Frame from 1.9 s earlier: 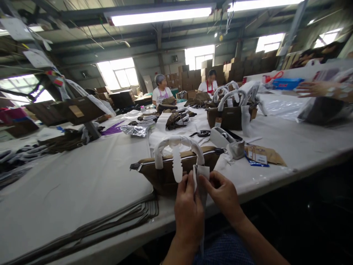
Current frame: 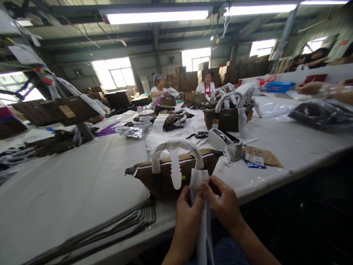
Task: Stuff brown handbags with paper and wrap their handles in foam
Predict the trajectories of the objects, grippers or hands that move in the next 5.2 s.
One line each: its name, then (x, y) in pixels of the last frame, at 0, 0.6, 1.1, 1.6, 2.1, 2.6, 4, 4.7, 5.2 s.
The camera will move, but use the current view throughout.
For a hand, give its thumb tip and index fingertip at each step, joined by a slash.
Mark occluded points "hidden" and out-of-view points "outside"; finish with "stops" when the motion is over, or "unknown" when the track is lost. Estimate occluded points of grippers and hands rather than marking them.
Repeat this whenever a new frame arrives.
white foam handle sleeve: (202, 202) (201, 203) (204, 200) (202, 199) (200, 197) (198, 188) (199, 198) (197, 201) (200, 201)
left hand: (202, 189)/(202, 189) (202, 192)/(195, 177) (203, 194)/(197, 172) (203, 190)/(183, 173) (203, 186)/(198, 182) stops
right hand: (201, 184)/(204, 188) (202, 178)/(203, 187) (202, 180)/(203, 186) (202, 179)/(201, 185) (215, 171)/(212, 179) (236, 128)/(235, 140) (201, 179)/(203, 184) (205, 176)/(211, 185) unknown

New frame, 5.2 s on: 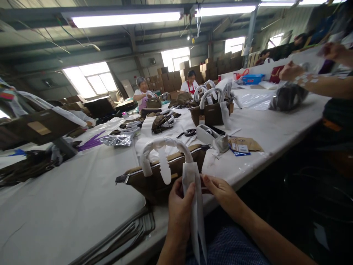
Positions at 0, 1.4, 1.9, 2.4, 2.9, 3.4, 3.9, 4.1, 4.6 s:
white foam handle sleeve: (194, 199) hidden hidden hidden (193, 202) (194, 205) (194, 206) (196, 205) (201, 196)

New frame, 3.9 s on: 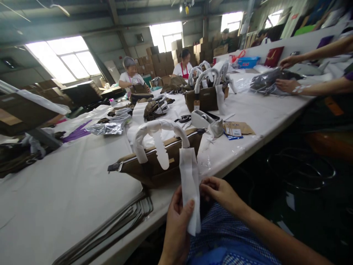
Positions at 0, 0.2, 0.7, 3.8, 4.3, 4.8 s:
white foam handle sleeve: (190, 188) (193, 187) (198, 178) stops
brown drawstring handbag: (156, 109) (156, 109) (156, 109) hidden (145, 101) (144, 93)
left hand: (192, 198)/(186, 184) (196, 195)/(179, 179) (151, 195)/(148, 189) unknown
right hand: (200, 187)/(200, 189) (203, 191)/(196, 177) (208, 169)/(204, 159) unknown

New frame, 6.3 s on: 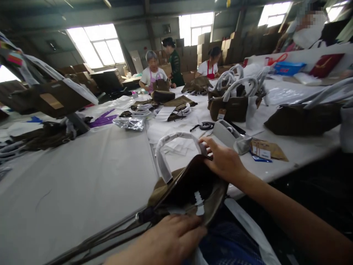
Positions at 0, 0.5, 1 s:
brown drawstring handbag: (188, 193) (206, 168) (185, 180)
coiled dark strap with white foam tab: (199, 204) (156, 171) (123, 146)

